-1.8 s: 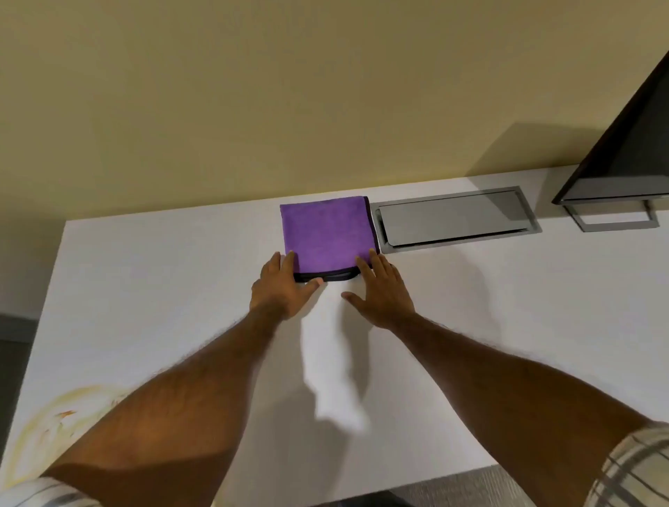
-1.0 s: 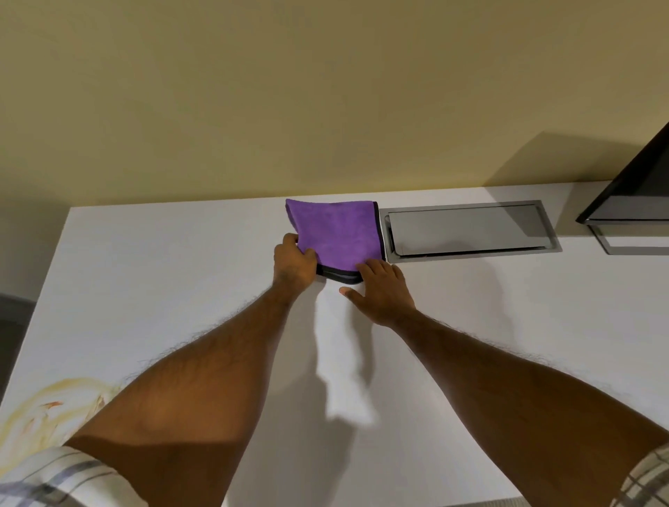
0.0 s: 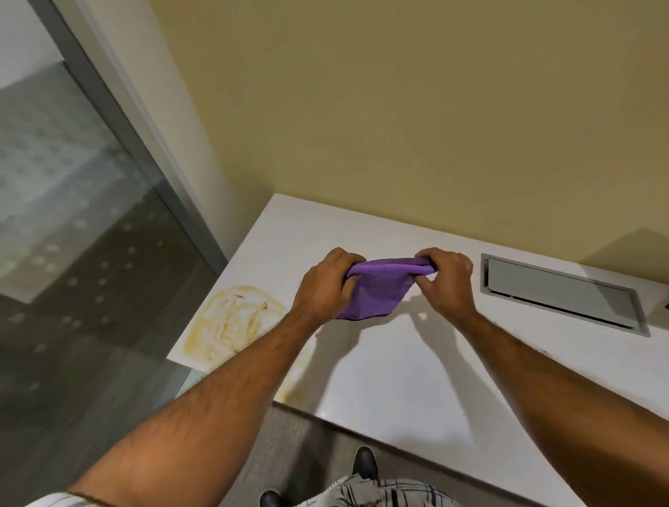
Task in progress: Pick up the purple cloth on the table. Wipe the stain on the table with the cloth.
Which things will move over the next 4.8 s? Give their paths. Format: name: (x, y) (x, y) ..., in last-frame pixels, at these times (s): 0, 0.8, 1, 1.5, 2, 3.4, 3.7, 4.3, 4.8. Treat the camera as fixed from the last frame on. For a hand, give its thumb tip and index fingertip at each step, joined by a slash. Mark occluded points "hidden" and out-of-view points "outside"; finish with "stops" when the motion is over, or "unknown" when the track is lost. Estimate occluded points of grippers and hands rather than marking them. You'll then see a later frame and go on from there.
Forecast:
purple cloth with black trim: (379, 285) (276, 407) (283, 402) (288, 385) (294, 364) (293, 368) (304, 350) (279, 372) (263, 373)
left hand: (356, 272)/(363, 263) (229, 392)/(227, 399) (242, 407)/(239, 398) (244, 389)/(232, 364) (231, 390)/(215, 363) (212, 417)/(195, 388) (201, 414)/(185, 386) (189, 419)/(172, 397) (188, 427)/(170, 405)
right hand: (417, 274)/(416, 264) (299, 357)/(308, 341) (307, 362)/(312, 352) (304, 336)/(308, 331) (293, 325)/(299, 304) (273, 372)/(276, 356) (280, 348)/(288, 333) (254, 393)/(263, 364) (249, 398)/(242, 369)

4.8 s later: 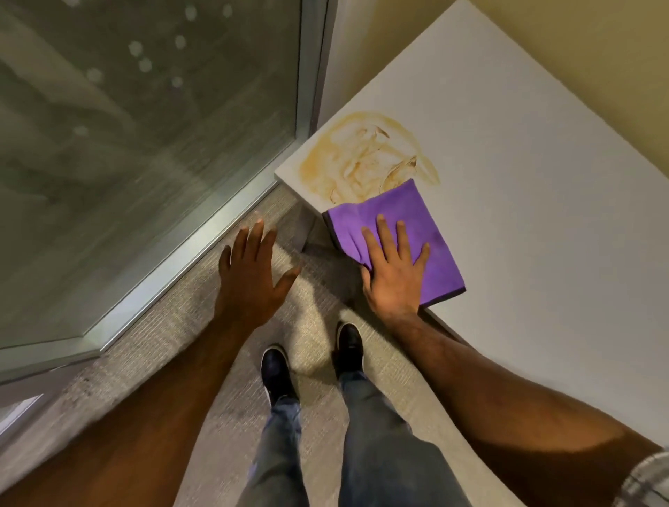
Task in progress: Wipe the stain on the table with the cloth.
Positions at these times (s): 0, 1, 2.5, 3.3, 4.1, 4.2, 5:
purple cloth with black trim: (395, 246) (380, 239) (348, 215) (306, 178) (308, 186) (301, 174) (368, 241)
left hand: (295, 269)/(270, 233) (271, 270)/(251, 235) (230, 259)/(208, 222) (240, 271)/(216, 236) (220, 292)/(196, 257) (217, 291)/(192, 255) (234, 280)/(212, 243)
right hand: (362, 266)/(368, 229) (359, 260)/(333, 229) (328, 239)/(311, 196) (288, 205)/(268, 184) (286, 207)/(263, 185) (281, 194)/(261, 175) (358, 260)/(326, 238)

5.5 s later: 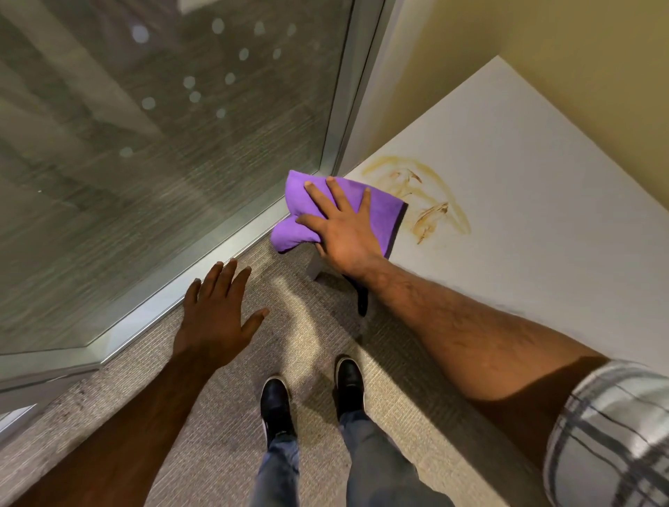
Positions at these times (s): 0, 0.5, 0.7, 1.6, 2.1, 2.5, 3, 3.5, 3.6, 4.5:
purple cloth with black trim: (342, 216) (401, 285) (434, 322) (469, 254) (471, 252) (469, 259) (451, 224) (425, 161) (419, 157) (399, 157)
left hand: (265, 307)/(245, 269) (281, 305)/(264, 264) (301, 306)/(285, 266) (334, 280)/(314, 238) (322, 257)/(297, 215) (330, 246)/(304, 204) (324, 253)/(298, 217) (301, 253)/(273, 219) (301, 257)/(274, 224) (290, 271)/(262, 236)
right hand: (319, 243)/(302, 222) (382, 302)/(359, 277) (412, 342)/(397, 310) (430, 223)/(445, 207) (431, 223)/(475, 206) (440, 241)/(447, 218) (423, 209)/(428, 188) (394, 136)/(407, 125) (386, 135)/(395, 126) (354, 139)/(375, 147)

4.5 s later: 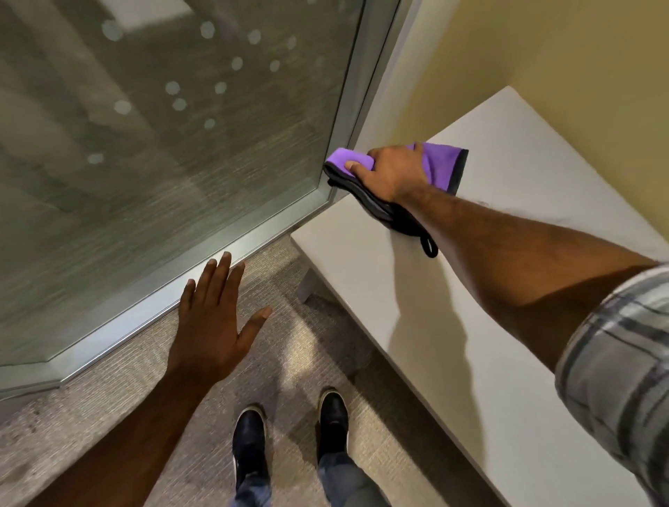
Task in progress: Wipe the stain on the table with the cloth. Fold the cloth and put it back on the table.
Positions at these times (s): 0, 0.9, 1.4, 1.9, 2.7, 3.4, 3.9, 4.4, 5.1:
purple cloth with black trim: (399, 184) (354, 289) (463, 362) (388, 259) (355, 219) (342, 260) (441, 386) outside outside
left hand: (266, 307)/(238, 262) (265, 329)/(231, 280) (274, 313)/(247, 259) (263, 323)/(235, 267) (211, 346)/(174, 288) (205, 377)/(172, 311) (248, 404)/(223, 328) (356, 431)/(353, 365) outside
right hand: (350, 161)/(374, 171) (325, 315)/(308, 288) (433, 334)/(437, 309) (330, 236)/(356, 202) (291, 201)/(333, 204) (304, 291)/(283, 268) (417, 409)/(386, 364) (463, 490)/(465, 428) outside

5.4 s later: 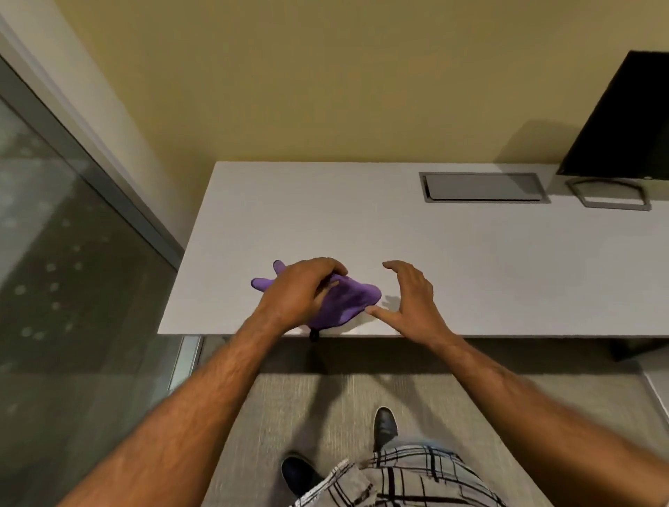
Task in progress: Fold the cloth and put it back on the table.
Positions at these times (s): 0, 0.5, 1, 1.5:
purple cloth with black trim: (329, 299) (408, 251) (421, 190) (397, 177)
left hand: (336, 278)/(344, 271) (393, 217)/(395, 210) (399, 161)/(397, 161) (376, 150)/(374, 152)
right hand: (366, 306)/(382, 267) (443, 253)/(444, 246) (461, 182)/(461, 178) (426, 162)/(426, 160)

